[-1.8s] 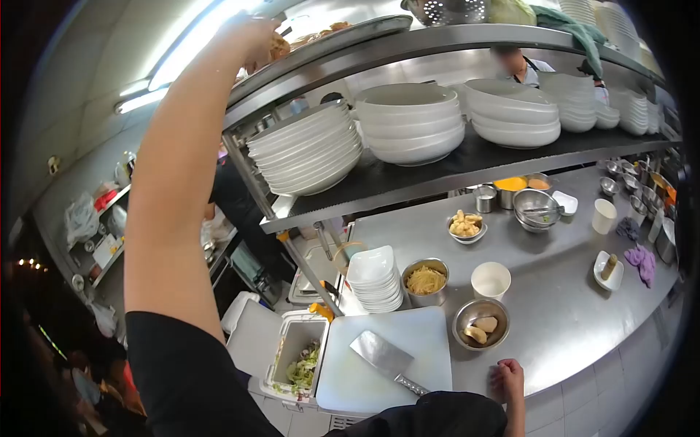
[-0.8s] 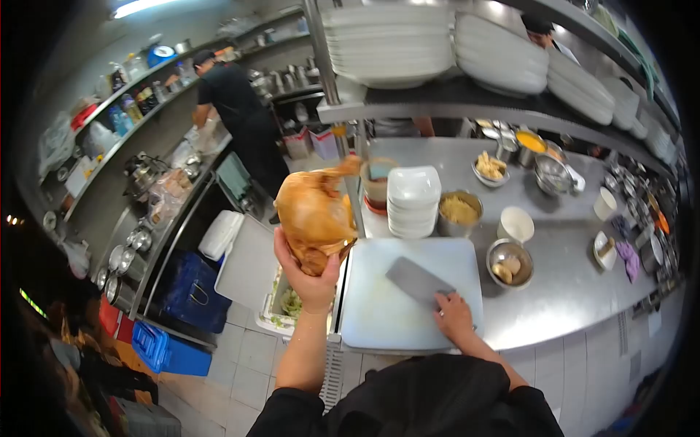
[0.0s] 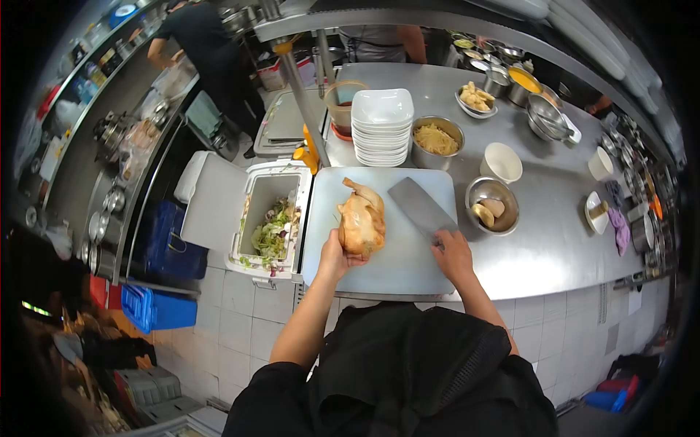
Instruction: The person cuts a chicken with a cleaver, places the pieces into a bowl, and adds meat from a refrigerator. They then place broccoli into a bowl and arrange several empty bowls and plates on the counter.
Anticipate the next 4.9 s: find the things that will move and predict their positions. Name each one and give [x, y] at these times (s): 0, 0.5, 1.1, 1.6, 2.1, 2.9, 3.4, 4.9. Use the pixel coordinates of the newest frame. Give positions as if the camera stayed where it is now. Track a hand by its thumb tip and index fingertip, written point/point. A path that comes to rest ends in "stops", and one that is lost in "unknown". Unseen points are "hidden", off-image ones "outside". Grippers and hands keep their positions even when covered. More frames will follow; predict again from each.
roast chicken with protruding leg: [362, 222] [364, 224] [364, 224] [364, 224] [364, 224] [363, 227] [361, 247] [364, 225]
cleaver with dark handle: hidden hidden [291, 104] [284, 201] [394, 217] [366, 218] [380, 247] [367, 220]
left hand: [339, 228]/[359, 226] [291, 138]/[286, 131] [279, 91]/[281, 87] [300, 262]/[310, 255] [339, 254]/[337, 237] [356, 249]/[353, 234] [377, 159]/[369, 114] [355, 238]/[345, 226]
right hand: [435, 248]/[439, 236] [469, 251]/[474, 240] [418, 241]/[422, 233] [300, 219]/[287, 237] [414, 265]/[423, 261] [378, 265]/[386, 262] [379, 264]/[388, 260] [389, 271]/[398, 260]

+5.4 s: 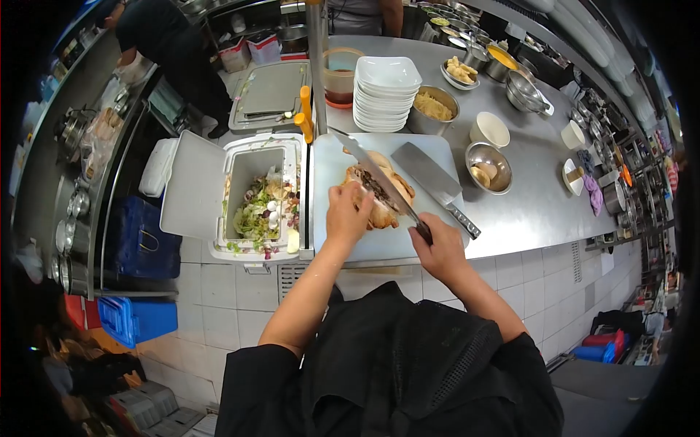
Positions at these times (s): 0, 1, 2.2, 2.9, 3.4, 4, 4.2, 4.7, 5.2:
roast chicken with protruding leg: [382, 188] [386, 184] [387, 192] [391, 174] [387, 177] [390, 173] stops
cut half of roast chicken: hidden hidden hidden hidden hidden [375, 195] [373, 196] [338, 210] [187, 21]
cleaver with dark handle: [375, 177] [384, 187] [391, 193] [388, 178] [379, 174] [431, 226] [431, 225] [406, 206] [433, 216]
left hand: [368, 195]/[356, 184] [366, 151]/[358, 155] [433, 107]/[436, 87] [370, 183]/[347, 175] [367, 184]/[346, 176] [381, 198]/[346, 179] [372, 194]/[347, 181] [319, 212]/[318, 199] [108, 63]/[149, 3]
right hand: [413, 234]/[419, 220] [412, 233]/[421, 229] [403, 219]/[414, 212] [410, 215]/[416, 207] [409, 213]/[416, 203] [460, 269]/[466, 264] [463, 265]/[470, 258] [436, 246]/[443, 241] [455, 260]/[462, 259]

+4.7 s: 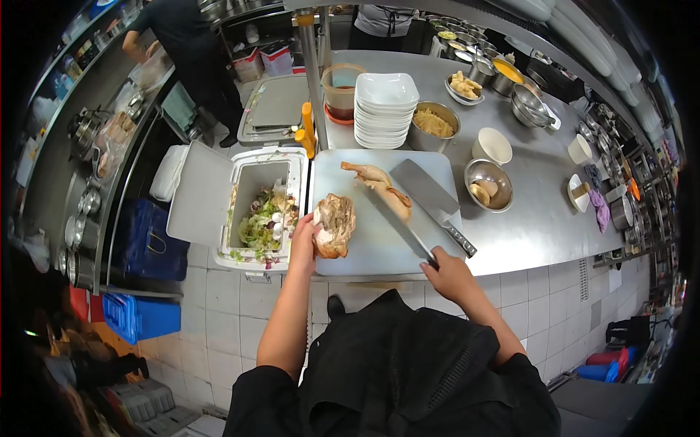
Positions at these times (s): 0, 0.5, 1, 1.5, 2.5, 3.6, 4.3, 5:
roast chicken with protruding leg: [383, 187] [383, 187] [383, 187] [393, 197] [248, 224] [203, 241] [370, 238] [565, 256]
cut half of roast chicken: [334, 225] [171, 63] hidden hidden hidden hidden hidden hidden
cleaver with dark handle: [398, 224] [424, 234] [469, 237] [478, 233] [410, 247] [330, 166] hidden hidden
left hand: [314, 226]/[315, 213] [107, 104]/[140, 43] unknown
right hand: [425, 264]/[434, 259] [444, 279]/[452, 278] [475, 286]/[481, 290] [486, 278]/[489, 282] [399, 281]/[394, 286] [309, 193]/[311, 190] [450, 293]/[441, 294] [578, 311]/[574, 311]

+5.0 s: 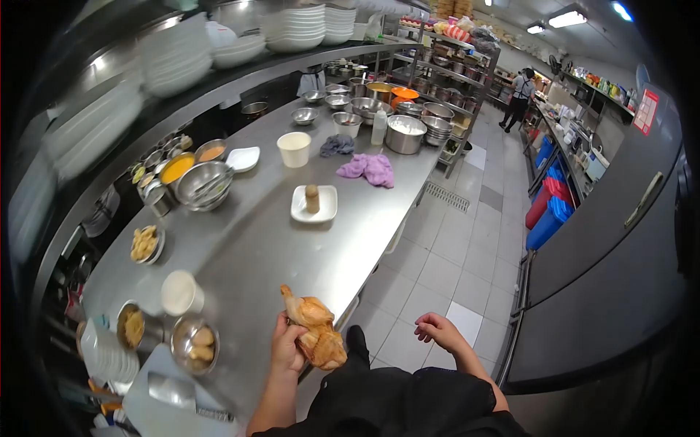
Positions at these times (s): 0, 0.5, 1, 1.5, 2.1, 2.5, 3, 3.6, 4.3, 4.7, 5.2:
roast chicken with protruding leg: [315, 329] [361, 184] [388, 154] [376, 139] [388, 128] [372, 141] [305, 118] [315, 114] stops
plain steel mixing bowl: [436, 125] [436, 125] [436, 125] [437, 119] [384, 139] [371, 143] [304, 119] [315, 114] stops
large steel colander bowl: [370, 108] [370, 108] [370, 108] [370, 108] [370, 108] [370, 108] [370, 108] [370, 113] [368, 93] [357, 92] [348, 89]
metal tongs: hidden [367, 108] [367, 108] [367, 108] [367, 108] [367, 108] [367, 108] [367, 108] [355, 94] [341, 89] [334, 97]
fried meat pieces: hidden hidden hidden hidden hidden hidden [374, 107] [374, 107] [371, 93] [361, 92] [358, 97]
left hand: [303, 329]/[297, 309] [354, 182]/[348, 172] [382, 160]/[367, 156] [370, 143]/[358, 141] [381, 127]/[370, 124] [359, 157]/[351, 155] [305, 125]/[298, 127] [310, 122]/[305, 129] [361, 93]/[350, 93] [346, 81]/[340, 81] [341, 89]/[333, 89]
right hand: [422, 323]/[418, 324] [451, 200]/[449, 202] [446, 127]/[450, 123] [448, 113]/[450, 111] [389, 128]/[389, 129] [384, 127]/[383, 131] [429, 113]/[426, 116] [384, 97]/[383, 95] [386, 86]/[385, 88] [373, 83]/[373, 81] [369, 82]/[367, 78]

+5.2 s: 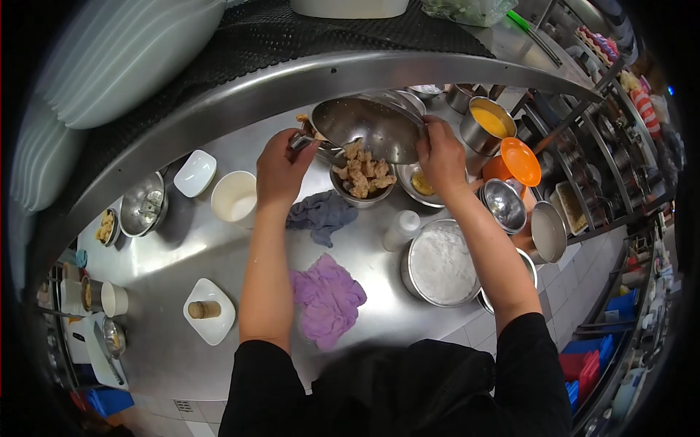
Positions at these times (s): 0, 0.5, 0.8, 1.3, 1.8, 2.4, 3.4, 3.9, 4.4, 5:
large steel colander bowl: [370, 129] [415, 125] [436, 150] [433, 159] [433, 159] [433, 159] [433, 159] [433, 159] hidden hidden
metal tongs: [319, 143] [370, 123] [432, 168] [421, 168] [421, 168] [421, 168] [421, 168] hidden hidden hidden
fried meat pieces: [364, 173] [368, 178] [368, 178] [364, 181] [292, 173] [181, 224] [181, 213] [181, 213] [181, 213] hidden
small steel bowl with chopped vegetables: [362, 182] [362, 182] [362, 182] [363, 183] [296, 168] [185, 227] [184, 216] [184, 216] [184, 216] hidden
white paper tub: [236, 198] [236, 198] [236, 198] [236, 198] [236, 198] [246, 203] [352, 243] [352, 243] [352, 243] hidden
left hand: [317, 145]/[303, 135] [349, 130]/[331, 117] [337, 182]/[317, 179] [344, 182]/[344, 190] [262, 170]/[265, 177] [174, 235]/[182, 238] outside outside outside outside
right hand: [425, 135]/[427, 123] [454, 147]/[457, 148] [463, 179]/[464, 177] [476, 206]/[473, 201] [475, 260]/[473, 242] [257, 224]/[259, 212] [316, 328]/[310, 306] [237, 409]/[240, 407] [222, 384]/[224, 380] [111, 396]/[115, 396]

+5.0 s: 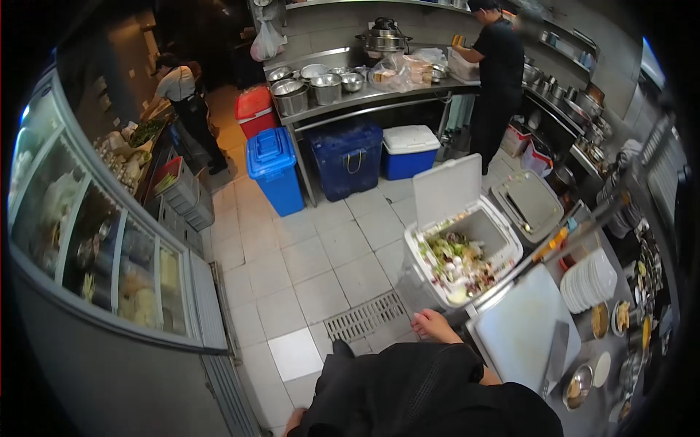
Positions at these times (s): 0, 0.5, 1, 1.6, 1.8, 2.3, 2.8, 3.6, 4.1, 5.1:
steel bowl with flour clumps: [326, 81] [326, 81] [326, 81] [326, 81] [327, 78] [326, 81] [342, 62] [372, 66] stops
flour-dusted steel bowl: hidden [340, 71] [340, 71] [340, 71] [340, 71] [342, 73] [364, 48] [378, 52] [344, 70] [315, 93]
left hand: [315, 401]/[309, 402] [297, 179]/[300, 180] [283, 102]/[285, 106] [313, 73]/[309, 73] [320, 68]/[316, 69] [315, 77]/[310, 77] [329, 64]/[326, 67] [364, 74]/[362, 78] [334, 59]/[331, 66] [312, 80]/[308, 85]
right hand: [416, 316]/[415, 321] [431, 154]/[427, 158] [371, 98]/[370, 100] [364, 73]/[364, 76] [357, 63]/[357, 63] [347, 63]/[346, 62] [374, 47]/[375, 49] [387, 50]/[389, 51] [352, 62]/[352, 63] [319, 56]/[314, 56]

